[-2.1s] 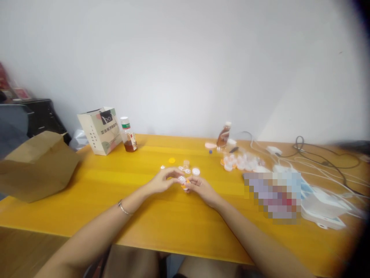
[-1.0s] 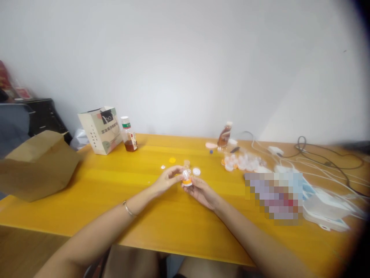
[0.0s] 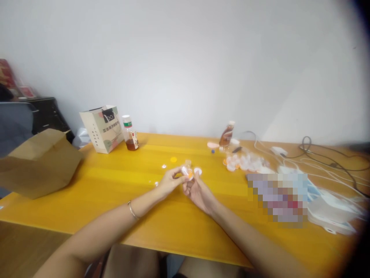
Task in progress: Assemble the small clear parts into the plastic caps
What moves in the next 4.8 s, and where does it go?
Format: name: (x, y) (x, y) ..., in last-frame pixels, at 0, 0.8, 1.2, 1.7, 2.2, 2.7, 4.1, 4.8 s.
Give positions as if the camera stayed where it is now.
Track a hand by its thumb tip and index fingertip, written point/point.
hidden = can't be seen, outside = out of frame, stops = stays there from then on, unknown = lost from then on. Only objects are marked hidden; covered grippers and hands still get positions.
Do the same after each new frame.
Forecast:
orange cap with clear cover: (188, 173) (191, 175) (192, 175) (188, 171) (190, 175) (189, 174) (222, 162) (223, 161)
left hand: (189, 178)/(190, 175) (192, 179)/(193, 176) (195, 180)/(195, 177) (190, 176)/(191, 170) (192, 179)/(192, 174) (191, 179)/(191, 173) (197, 207)/(204, 201) (174, 175)/(176, 176)
right hand: (195, 172)/(187, 179) (196, 174)/(189, 178) (196, 173)/(187, 175) (190, 177)/(193, 174) (193, 172)/(188, 174) (192, 173)/(189, 173) (214, 164)/(213, 163) (215, 165)/(212, 165)

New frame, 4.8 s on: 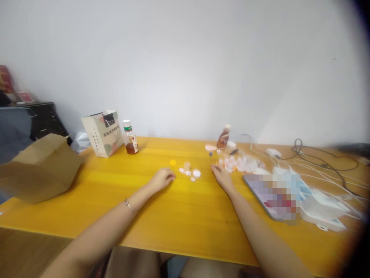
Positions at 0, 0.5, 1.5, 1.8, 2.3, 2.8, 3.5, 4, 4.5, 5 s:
orange plastic cap: (173, 162) (173, 162) (168, 193) (166, 204) (169, 206) (180, 186) (182, 188) stops
left hand: (174, 177)/(176, 179) (184, 192)/(185, 193) (174, 176)/(177, 178) (176, 188)/(177, 181) (165, 214)/(171, 203) (182, 191)/(183, 184) (155, 179)/(155, 180) (149, 185)/(150, 183) (177, 183)/(179, 184) (182, 185)/(183, 186)
right hand: (213, 167)/(211, 167) (211, 167)/(210, 167) (211, 168)/(208, 167) (211, 168)/(208, 167) (211, 168)/(208, 168) (211, 169)/(208, 168) (210, 168)/(208, 168) (202, 171)/(202, 171) (185, 191)/(183, 181) (185, 189)/(183, 183)

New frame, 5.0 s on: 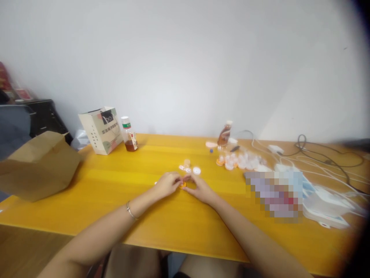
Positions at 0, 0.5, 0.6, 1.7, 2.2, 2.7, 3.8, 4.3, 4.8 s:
left hand: (182, 182)/(182, 184) (180, 186)/(184, 187) (180, 185)/(183, 185) (179, 186)/(184, 186) (179, 187)/(183, 188) (179, 186)/(183, 187) (181, 186)/(182, 186) (183, 182)/(184, 181) (158, 180)/(158, 180)
right hand: (184, 187)/(183, 180) (185, 186)/(183, 181) (185, 186)/(183, 182) (185, 187)/(183, 186) (185, 187)/(183, 187) (185, 187)/(182, 187) (184, 187)/(182, 188) (184, 183)/(184, 180) (184, 182)/(186, 179)

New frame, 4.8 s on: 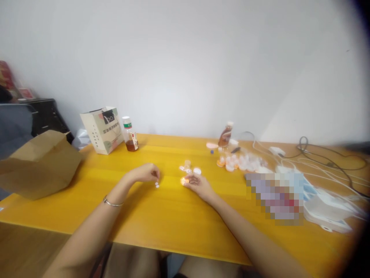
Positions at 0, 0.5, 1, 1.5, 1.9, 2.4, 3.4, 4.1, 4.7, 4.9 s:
left hand: (158, 180)/(158, 180) (158, 185)/(157, 183) (160, 177)/(161, 178) (169, 176)/(170, 178) (183, 182)/(183, 183) (180, 183)/(184, 186) (158, 183)/(160, 183) (182, 180)/(184, 181) stops

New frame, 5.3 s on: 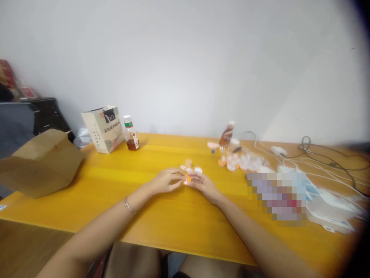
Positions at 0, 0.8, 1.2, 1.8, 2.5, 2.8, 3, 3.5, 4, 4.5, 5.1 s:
orange plastic cap: (188, 180) (188, 178) (188, 178) (186, 180) (187, 178) (188, 177) (189, 178) (186, 181) (185, 181) (185, 180) (192, 172)
left hand: (182, 182)/(188, 180) (180, 178)/(189, 175) (180, 177)/(188, 174) (179, 180)/(190, 177) (182, 183)/(188, 177) (183, 182)/(188, 177) (184, 183)/(190, 178) (187, 178)/(186, 179) (186, 177)/(185, 178) (184, 176)/(185, 179) (184, 172)/(186, 174)
right hand: (189, 183)/(188, 176) (190, 180)/(189, 176) (190, 180)/(188, 177) (189, 182)/(188, 178) (189, 181)/(189, 177) (189, 179)/(191, 175) (188, 179)/(191, 176) (187, 182)/(189, 178) (187, 182)/(186, 180) (187, 182)/(187, 179) (193, 176)/(193, 168)

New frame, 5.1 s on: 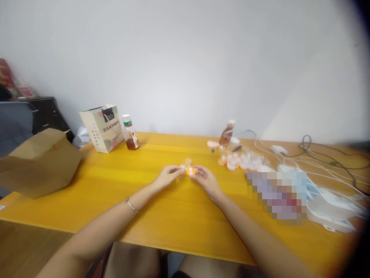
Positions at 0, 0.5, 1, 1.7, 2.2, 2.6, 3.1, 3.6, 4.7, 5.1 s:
orange plastic cap: (191, 171) (210, 163) (201, 165) (190, 172) (190, 176) (189, 180) (188, 180) hidden hidden hidden
white round cap: hidden hidden (189, 164) (184, 170) (186, 176) (185, 179) (184, 180) (182, 187) stops
small white plastic ring: hidden hidden hidden hidden hidden hidden hidden (190, 174) (190, 175) (197, 180)
small white plastic ring: (182, 166) (182, 166) (182, 166) (182, 166) (182, 166) (182, 166) (182, 166) (182, 166) (180, 174) (177, 170)
left hand: (183, 171)/(185, 173) (201, 173)/(201, 174) (190, 168)/(191, 159) (183, 174)/(185, 166) (186, 180)/(190, 171) (184, 182)/(190, 175) (185, 184)/(189, 178) (182, 192)/(189, 186) (180, 175)/(181, 176) (178, 173)/(180, 171)
right hand: (192, 175)/(192, 168) (208, 165)/(213, 160) (200, 168)/(204, 162) (190, 177)/(190, 169) (188, 181)/(187, 172) (188, 183)/(187, 175) (186, 184)/(187, 176) (201, 167)/(202, 171) (192, 177)/(188, 176) (198, 171)/(194, 167)

